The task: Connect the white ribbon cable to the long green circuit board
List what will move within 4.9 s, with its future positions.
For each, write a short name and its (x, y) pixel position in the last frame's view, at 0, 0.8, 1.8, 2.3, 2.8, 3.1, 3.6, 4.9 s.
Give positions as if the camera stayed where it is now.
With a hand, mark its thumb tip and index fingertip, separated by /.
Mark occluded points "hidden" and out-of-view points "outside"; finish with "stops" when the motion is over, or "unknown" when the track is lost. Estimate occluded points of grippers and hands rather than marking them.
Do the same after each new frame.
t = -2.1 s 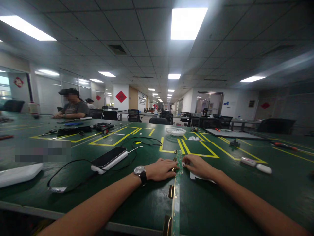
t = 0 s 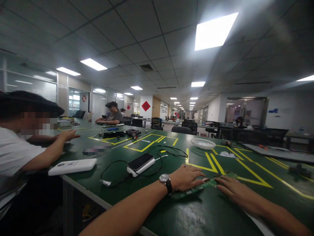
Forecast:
long green circuit board: (209, 183) (214, 203) (214, 204) (210, 202) (207, 196) (212, 182) (213, 182) (210, 200)
short white ribbon cable: hidden (233, 190) (217, 190) (215, 189) hidden hidden hidden (231, 191)
left hand: (204, 184)/(206, 178) (209, 196)/(212, 188) (208, 196)/(211, 188) (206, 192)/(212, 189) (201, 175)/(204, 172) (201, 180)/(203, 176) (203, 191)/(204, 184) (207, 197)/(206, 184)
right hand: (217, 186)/(212, 181) (233, 192)/(230, 188) (220, 192)/(218, 190) (218, 191)/(217, 190) (223, 183)/(216, 184) (224, 182)/(232, 188) (219, 190)/(225, 183) (241, 195)/(242, 197)

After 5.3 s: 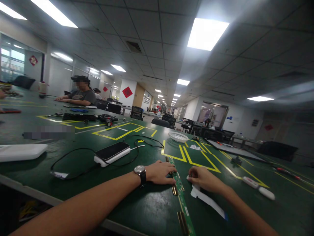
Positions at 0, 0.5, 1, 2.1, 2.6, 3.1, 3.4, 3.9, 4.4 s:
long green circuit board: (179, 187) (179, 186) (175, 187) (181, 168) (179, 167) (182, 167) (180, 168) (175, 186) (175, 186)
short white ribbon cable: (189, 178) (182, 176) (179, 175) hidden hidden hidden hidden (194, 176) (185, 177)
left hand: (177, 183)/(178, 173) (176, 184)/(178, 173) (176, 180)/(179, 172) (175, 165)/(177, 159) (173, 176)/(175, 170) (173, 176)/(176, 169) (173, 166)/(176, 162) (173, 180)/(178, 172) (175, 180)/(178, 174)
right hand: (189, 179)/(190, 178) (183, 178)/(180, 170) (182, 179)/(180, 176) (190, 170)/(188, 170) (185, 172)/(189, 170) (189, 169)/(186, 169) (186, 171)/(182, 169) (190, 168)/(191, 170) (186, 178)/(184, 175)

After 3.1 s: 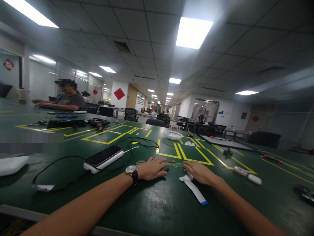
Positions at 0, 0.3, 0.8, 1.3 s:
long green circuit board: (176, 165) (174, 165) (171, 183) (171, 183)
short white ribbon cable: hidden hidden (189, 172) (180, 173)
left hand: (168, 174)/(171, 167) (167, 165)/(170, 160) (168, 178)/(173, 170) (169, 178)/(173, 171)
right hand: (183, 166)/(181, 166) (180, 168)/(177, 166) (184, 165)/(186, 166) (181, 174)/(179, 172)

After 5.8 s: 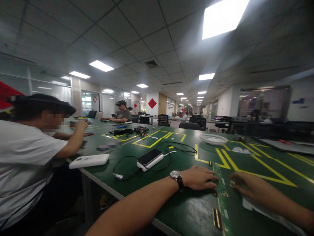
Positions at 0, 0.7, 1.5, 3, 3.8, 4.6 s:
long green circuit board: (222, 190) (221, 197) (219, 196) (222, 175) (219, 185) (222, 188)
left hand: (217, 187)/(219, 179) (215, 188)/(221, 183) (214, 187)/(221, 184) (211, 180)/(210, 175) (216, 185)/(218, 177) (217, 189)/(220, 181)

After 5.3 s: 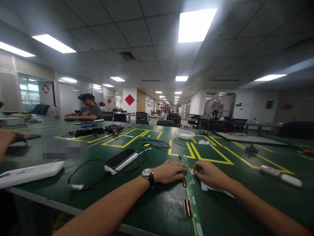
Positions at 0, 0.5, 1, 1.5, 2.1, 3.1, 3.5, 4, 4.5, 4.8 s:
long green circuit board: (189, 182) (188, 181) (188, 182) (188, 181) (195, 164) (192, 164) (185, 175) (185, 176) (185, 178) (185, 179)
left hand: (185, 177)/(189, 172) (184, 177)/(190, 174) (184, 177)/(189, 173) (182, 173)/(189, 169) (179, 168)/(182, 164) (181, 171)/(182, 166) (182, 174)/(186, 167) (184, 177)/(190, 174) (184, 177)/(188, 171) (184, 177)/(188, 172)
right hand: (195, 173)/(195, 172) (194, 172)/(193, 172) (194, 172)/(193, 172) (196, 168)/(191, 170) (210, 164)/(211, 168) (204, 167)/(201, 166) (193, 175)/(188, 168) (206, 171)/(208, 171) unknown

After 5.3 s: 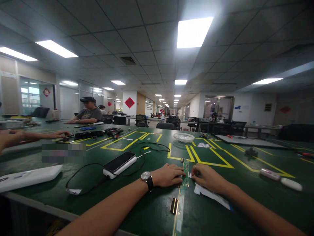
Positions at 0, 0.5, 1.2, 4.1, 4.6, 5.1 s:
short white ribbon cable: (191, 175) (190, 175) (189, 175) (212, 173) (204, 174) (200, 176)
right hand: (193, 177)/(194, 177) (192, 177)/(192, 177) (191, 176)/(191, 177) (213, 171)/(217, 174) (206, 175)/(204, 174) (208, 179)/(195, 172)

